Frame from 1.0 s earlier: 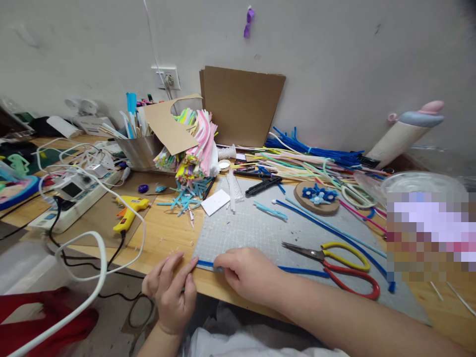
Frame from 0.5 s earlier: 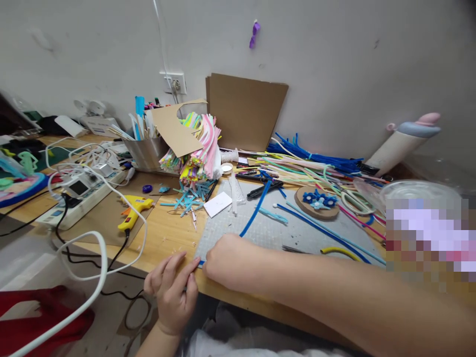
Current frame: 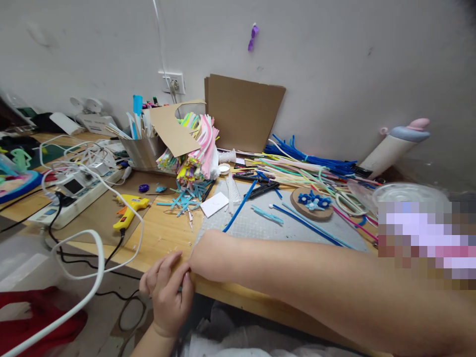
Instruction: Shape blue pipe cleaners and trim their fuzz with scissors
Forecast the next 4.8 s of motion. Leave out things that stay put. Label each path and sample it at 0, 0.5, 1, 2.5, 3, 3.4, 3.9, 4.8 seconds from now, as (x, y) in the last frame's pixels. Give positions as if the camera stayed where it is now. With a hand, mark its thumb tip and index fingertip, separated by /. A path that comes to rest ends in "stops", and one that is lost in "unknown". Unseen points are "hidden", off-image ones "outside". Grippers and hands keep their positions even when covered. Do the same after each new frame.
blue pipe cleaner: (237, 213) (337, 290) (373, 288) (347, 271) (352, 278) (359, 280) (360, 280) (350, 192)
left hand: (187, 272)/(192, 265) (270, 234)/(268, 231) (321, 219)/(314, 221) (314, 213)/(303, 208) (318, 224)/(311, 223) (312, 217)/(303, 220) (308, 222)/(306, 224) (315, 219)/(306, 219)
right hand: (197, 273)/(205, 277) (280, 229)/(285, 233) (318, 215)/(318, 220) (316, 220)/(316, 224) (312, 224)/(308, 227) (316, 226)/(308, 228) (325, 225)/(313, 222) (309, 216)/(314, 225)

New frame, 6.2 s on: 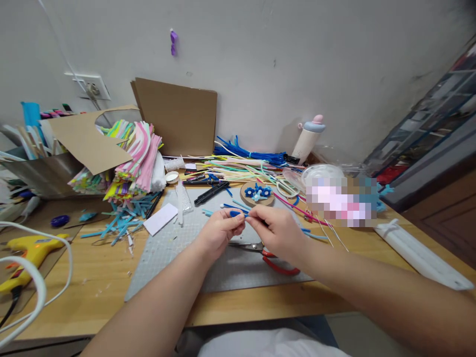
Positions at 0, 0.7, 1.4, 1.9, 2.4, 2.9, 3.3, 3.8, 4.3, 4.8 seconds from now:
blue pipe cleaner: (237, 213) (303, 258) (281, 200) (275, 211) (250, 227) (284, 263) (278, 259) (285, 257) (287, 251) (287, 258)
left hand: (249, 216)/(245, 223) (246, 215)/(244, 219) (248, 216)/(243, 217) (242, 208)/(240, 218) (251, 216)/(246, 218) (251, 217)/(248, 223) (248, 216)/(246, 220) (247, 214)/(245, 216) (243, 207)/(239, 211) (244, 207)/(242, 209)
right hand: (249, 220)/(251, 227) (249, 222)/(242, 218) (244, 216)/(247, 229) (247, 216)/(249, 228) (245, 221)/(249, 224) (244, 219)/(247, 222) (246, 217)/(251, 221) (249, 218)/(251, 221) (254, 219)/(255, 228) (254, 219)/(258, 227)

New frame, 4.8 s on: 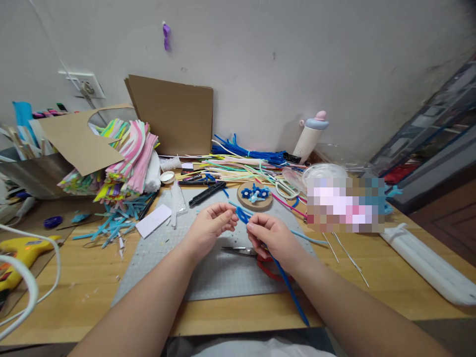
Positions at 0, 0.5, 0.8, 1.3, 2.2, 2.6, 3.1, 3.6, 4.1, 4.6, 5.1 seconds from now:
blue pipe cleaner: (280, 268) (277, 271) (275, 265) (282, 267) (279, 266) (274, 270) (271, 269) (238, 249) (212, 175) (236, 197) (238, 199)
red and yellow scissors: (260, 258) (260, 258) (260, 258) (260, 258) (260, 258) (260, 258) (260, 258) (260, 258) (260, 258) (260, 262) (269, 265)
left hand: (235, 212)/(235, 213) (240, 220)/(238, 223) (247, 230)/(243, 223) (242, 231)/(244, 233) (245, 226)/(241, 223) (245, 226)/(242, 228) (245, 223)/(241, 228) (223, 247)/(222, 249) (187, 200)/(186, 199) (214, 213)/(214, 215) (217, 214)/(212, 221)
right hand: (246, 224)/(251, 232) (242, 229)/(244, 237) (246, 227)/(251, 235) (246, 236)/(250, 238) (244, 231)/(247, 236) (242, 231)/(241, 235) (243, 228)/(243, 234) (249, 255)/(247, 256) (240, 235)/(241, 233) (281, 270)/(276, 267) (260, 263)/(266, 279)

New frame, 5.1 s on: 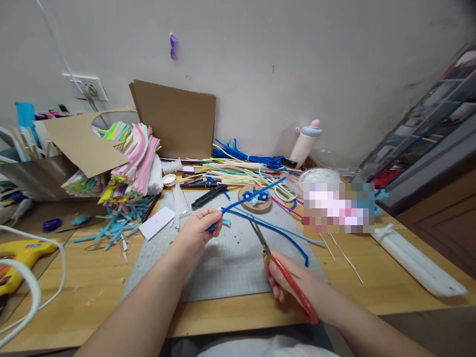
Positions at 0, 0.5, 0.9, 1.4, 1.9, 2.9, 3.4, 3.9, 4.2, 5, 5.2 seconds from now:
blue pipe cleaner: (244, 200) (251, 221) (251, 231) (245, 237) (224, 224) (211, 229) stops
short blue pipe cleaner piece: hidden hidden hidden hidden (267, 241) (257, 219) (252, 209) (236, 228) (201, 257) (131, 305) (138, 302)
red and yellow scissors: (274, 262) (271, 259) (271, 263) (271, 269) (271, 274) (258, 274) stops
left hand: (224, 214)/(219, 221) (234, 227)/(226, 236) (238, 233)/(229, 242) (240, 238)/(230, 246) (223, 224)/(222, 226) (214, 211)/(215, 207) (234, 226)/(231, 233) (237, 230)/(235, 238) (191, 263)/(196, 260) (117, 333)/(123, 308) (118, 332)/(127, 306)
right hand: (266, 260)/(270, 276) (264, 246)/(263, 271) (265, 249)/(266, 279) (267, 249)/(270, 287) (262, 256)/(272, 292) (255, 222)/(256, 226) (273, 200)/(275, 198) (245, 225)/(239, 227) (209, 260)/(204, 258) (146, 300)/(139, 305) (153, 300)/(145, 305)

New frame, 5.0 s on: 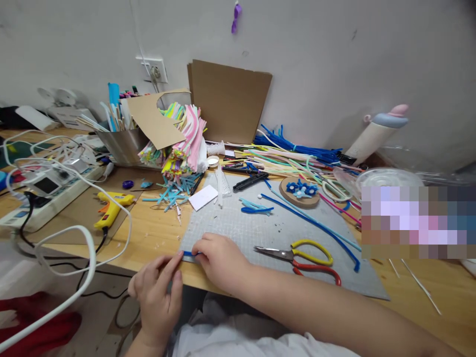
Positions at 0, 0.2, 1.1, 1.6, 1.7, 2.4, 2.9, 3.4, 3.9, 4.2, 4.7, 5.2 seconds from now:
short blue pipe cleaner piece: (189, 255) (194, 254) (189, 256) (212, 249) (273, 255) (300, 207) (295, 201) (294, 200) (290, 198) (292, 199) (302, 209) (307, 211)
left hand: (177, 272)/(181, 255) (177, 272)/(183, 255) (177, 272)/(183, 256) (209, 255)/(213, 241) (232, 242)/(238, 236) (297, 200)/(291, 201) (297, 195)/(287, 194) (296, 194)/(287, 194) (305, 203)/(299, 205) (303, 202)/(297, 206) (308, 207)/(301, 210) (305, 204)/(298, 208)
right hand: (199, 255)/(193, 257) (204, 256)/(197, 258) (205, 265)/(202, 266) (215, 250)/(220, 258) (239, 242)/(247, 246) (293, 213)/(294, 204) (300, 208)/(299, 208) (300, 206)/(300, 209) (300, 206)/(300, 209) (298, 207)/(297, 209) (303, 207)/(300, 213) (311, 212)/(302, 208)

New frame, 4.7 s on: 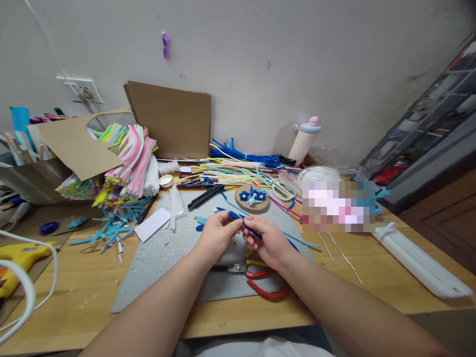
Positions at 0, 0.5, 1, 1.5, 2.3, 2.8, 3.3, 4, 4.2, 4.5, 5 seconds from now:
short blue pipe cleaner piece: (244, 223) (246, 225) (246, 220) (241, 215) (236, 217) (242, 222) (237, 218) (243, 219) (234, 216) (234, 215) (240, 220)
left hand: (247, 221)/(243, 224) (243, 219)/(239, 223) (244, 218)/(241, 224) (239, 215)/(236, 221) (243, 218)/(241, 226) (243, 218)/(241, 225) (239, 215)/(236, 221) (243, 220)/(240, 227) (239, 216)/(235, 221) stops
right hand: (244, 221)/(244, 226) (249, 225)/(241, 223) (245, 225)/(243, 223) (251, 224)/(254, 232) (244, 226)/(242, 230) (242, 223)/(243, 226) (248, 216)/(243, 217) (240, 221)/(244, 227) (244, 220)/(240, 219) (241, 224)/(242, 229) (240, 220)/(244, 225)

